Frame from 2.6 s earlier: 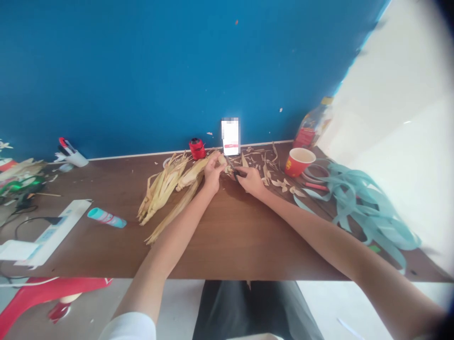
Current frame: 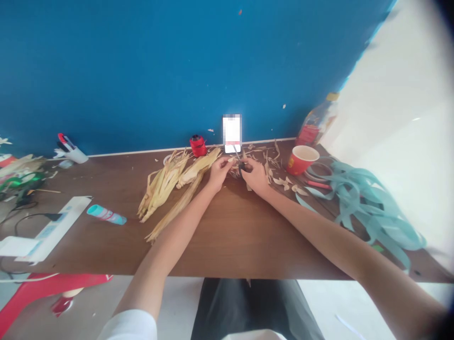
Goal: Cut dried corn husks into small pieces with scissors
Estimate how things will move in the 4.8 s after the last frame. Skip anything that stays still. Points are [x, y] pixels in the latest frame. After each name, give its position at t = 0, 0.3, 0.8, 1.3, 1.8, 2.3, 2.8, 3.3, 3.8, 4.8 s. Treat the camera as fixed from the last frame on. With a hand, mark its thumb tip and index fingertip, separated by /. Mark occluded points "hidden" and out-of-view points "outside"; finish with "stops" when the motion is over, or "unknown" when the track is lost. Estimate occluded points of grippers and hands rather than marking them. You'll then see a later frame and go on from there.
black-handled scissors: [240, 162] [237, 166] [237, 167] [236, 168] [236, 170] [237, 169] [241, 161] [246, 160] stops
small dried corn husk piece: [231, 162] [223, 159] [224, 156] [224, 156] [224, 156] [225, 156] [228, 159] [236, 165] [222, 157] [236, 163]
left hand: [235, 159]/[234, 161] [225, 156]/[224, 162] [229, 157]/[227, 163] [228, 157]/[226, 162] [224, 155]/[224, 160] [225, 156]/[224, 158] [230, 157]/[227, 159] [238, 167]/[236, 167] [226, 158]/[218, 152] [238, 163]/[240, 164]
right hand: [240, 170]/[238, 162] [239, 174]/[235, 166] [237, 173]/[232, 167] [237, 174]/[232, 168] [239, 175]/[233, 174] [239, 174]/[234, 170] [239, 169]/[239, 161] [242, 168]/[244, 154] stops

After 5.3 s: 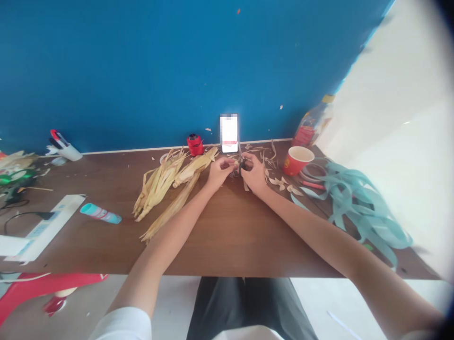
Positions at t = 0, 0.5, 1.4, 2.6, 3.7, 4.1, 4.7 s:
black-handled scissors: [242, 160] [243, 159] [239, 161] [234, 165] stops
small dried corn husk piece: [234, 163] [234, 164] [232, 162] [221, 158] stops
left hand: [237, 165]/[234, 163] [237, 167]/[235, 161] [236, 166]/[234, 158] [221, 154]/[219, 157] [223, 156]/[220, 158] stops
right hand: [239, 167]/[242, 155] [239, 167]/[242, 156] [236, 169]/[237, 157] [236, 174]/[233, 167] [234, 175]/[231, 167] stops

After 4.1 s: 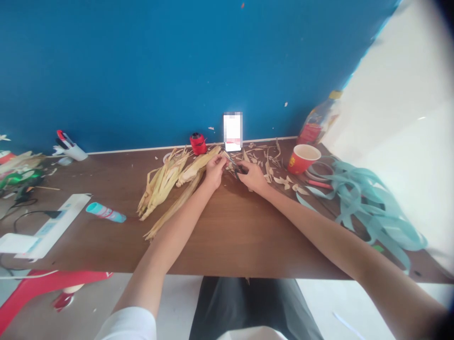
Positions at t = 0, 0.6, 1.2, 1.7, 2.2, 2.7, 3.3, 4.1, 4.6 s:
black-handled scissors: [237, 166] [237, 166] [246, 159] [247, 158] [244, 160] [236, 167] [237, 167] [242, 161] [245, 159]
small dried corn husk piece: [224, 156] [225, 156] [235, 161] [237, 162] [234, 160] [223, 156] [223, 156] [228, 159] [235, 162]
left hand: [228, 156]/[225, 158] [229, 156]/[226, 158] [238, 161]/[237, 161] [240, 164]/[240, 165] [236, 159]/[234, 161] [226, 154]/[226, 160] [226, 154]/[225, 159] [232, 157]/[227, 160] [238, 166]/[235, 165]
right hand: [237, 174]/[233, 167] [239, 173]/[232, 168] [241, 165]/[243, 154] [244, 164]/[246, 154] [242, 167]/[241, 158] [239, 174]/[234, 167] [240, 175]/[234, 169] [240, 168]/[239, 159] [239, 166]/[242, 155]

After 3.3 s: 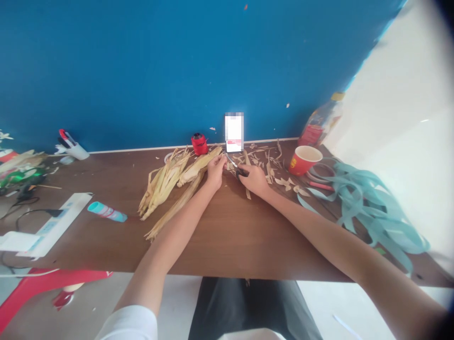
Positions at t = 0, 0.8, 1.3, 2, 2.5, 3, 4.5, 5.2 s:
black-handled scissors: [238, 168] [243, 162] [246, 160] [247, 159] [240, 165] [236, 167] [238, 168] [239, 165]
small dried corn husk piece: [224, 157] [229, 160] [236, 163] [239, 163] [228, 159] stops
left hand: [227, 155]/[226, 160] [233, 158]/[228, 161] [239, 167]/[236, 166] [241, 166]/[242, 165] [231, 157]/[228, 158] [228, 155]/[225, 158] [229, 155]/[226, 158] [231, 157]/[229, 159]
right hand: [241, 175]/[234, 169] [241, 168]/[240, 159] [240, 167]/[243, 156] [244, 167]/[245, 157] [240, 171]/[238, 164] [240, 175]/[236, 167] [242, 175]/[236, 170] [245, 173]/[240, 169]

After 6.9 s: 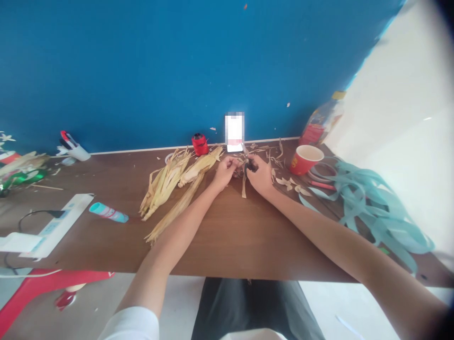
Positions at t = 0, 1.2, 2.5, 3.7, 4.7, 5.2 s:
black-handled scissors: [248, 161] [237, 168] [237, 168] [243, 164] [238, 168] [239, 167]
small dried corn husk piece: [236, 161] [224, 157] [221, 156] [227, 158] stops
left hand: [240, 161]/[237, 163] [226, 153]/[225, 160] [224, 154]/[223, 159] [230, 155]/[229, 158] stops
right hand: [246, 167]/[246, 157] [242, 175]/[236, 170] [243, 176]/[235, 170] [244, 170]/[240, 164] [242, 175]/[237, 171] [243, 174]/[238, 168]

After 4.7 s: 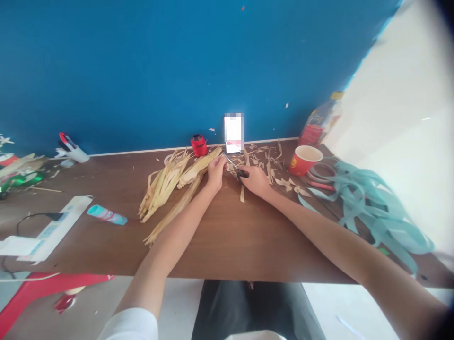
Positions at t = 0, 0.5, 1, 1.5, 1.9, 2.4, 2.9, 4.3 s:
black-handled scissors: [237, 169] [238, 168] [237, 170] [237, 171] [238, 171] [244, 162] [243, 162] [239, 165]
small dried corn husk piece: [223, 158] [224, 158] [225, 160] [224, 160] [225, 161] [230, 160] [235, 162] [228, 160]
left hand: [226, 156]/[226, 162] [227, 156]/[227, 161] [227, 156]/[226, 163] [227, 158]/[225, 164] [227, 159]/[224, 165] [232, 159]/[230, 159] [236, 162]/[237, 162] [232, 157]/[233, 162]
right hand: [241, 176]/[236, 172] [242, 175]/[237, 169] [239, 177]/[235, 172] [239, 177]/[235, 174] [240, 177]/[235, 174] [242, 170]/[240, 162] [243, 170]/[239, 162] [240, 174]/[238, 166]

